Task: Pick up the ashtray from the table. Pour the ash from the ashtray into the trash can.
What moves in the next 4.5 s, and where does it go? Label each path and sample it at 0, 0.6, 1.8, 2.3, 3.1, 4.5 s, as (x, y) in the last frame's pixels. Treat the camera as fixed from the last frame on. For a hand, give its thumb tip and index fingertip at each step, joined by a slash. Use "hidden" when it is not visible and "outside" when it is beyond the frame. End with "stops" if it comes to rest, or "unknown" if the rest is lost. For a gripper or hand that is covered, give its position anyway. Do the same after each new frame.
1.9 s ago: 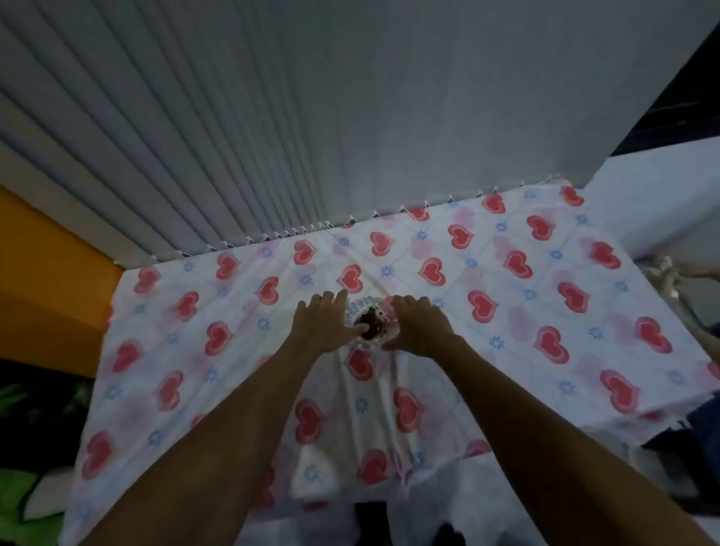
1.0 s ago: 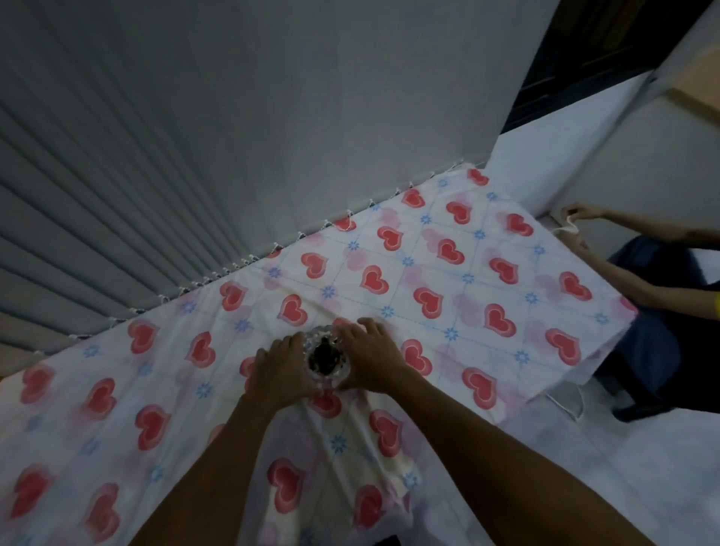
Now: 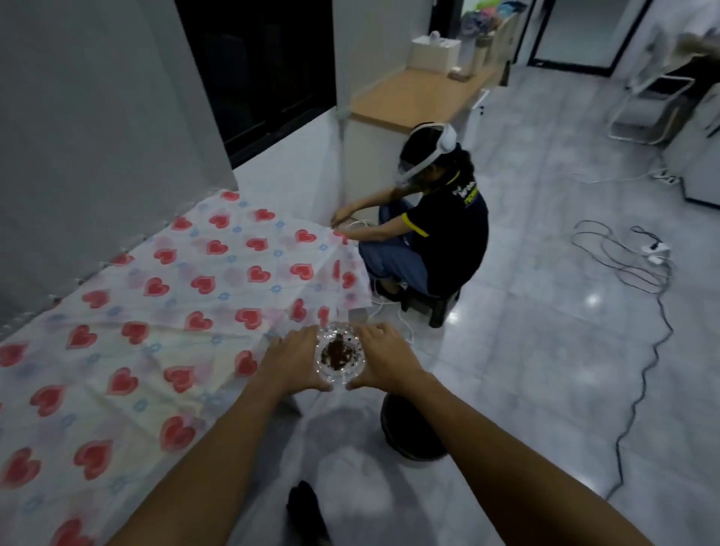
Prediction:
clear glass ashtray: (340, 353) (452, 400) (438, 424) (422, 414) (422, 414) (412, 421)
left hand: (338, 392)/(324, 331) (443, 435)/(435, 365) (435, 450)/(429, 405) (418, 434)/(414, 401) (421, 407)/(410, 416) (412, 391)/(411, 374)
right hand: (343, 391)/(350, 328) (451, 437)/(472, 373) (434, 447)/(448, 408) (419, 433)/(430, 401) (430, 411)/(431, 419) (408, 439)/(417, 400)

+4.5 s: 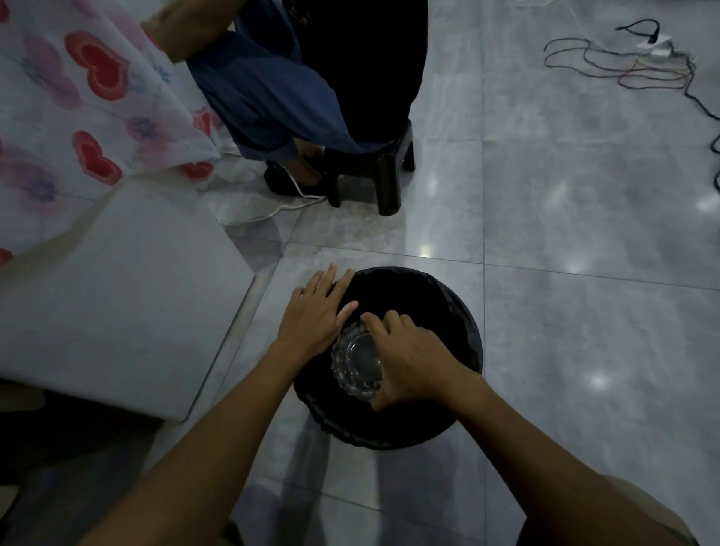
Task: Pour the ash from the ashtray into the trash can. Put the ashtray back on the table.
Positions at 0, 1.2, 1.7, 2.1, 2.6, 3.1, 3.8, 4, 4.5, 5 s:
clear glass ashtray: (363, 360) (358, 389) (377, 344) (385, 306) (398, 304) (388, 295) hidden hidden hidden hidden
left hand: (354, 300)/(346, 271) (344, 310)/(360, 263) (363, 322)/(369, 276) (391, 339)/(373, 259) (399, 355)/(387, 273) (389, 341)/(379, 268) unknown
right hand: (366, 404)/(366, 312) (377, 425)/(343, 332) (374, 387)/(386, 299) (393, 277)/(373, 291) (395, 344)/(415, 279) (385, 344)/(401, 268) unknown

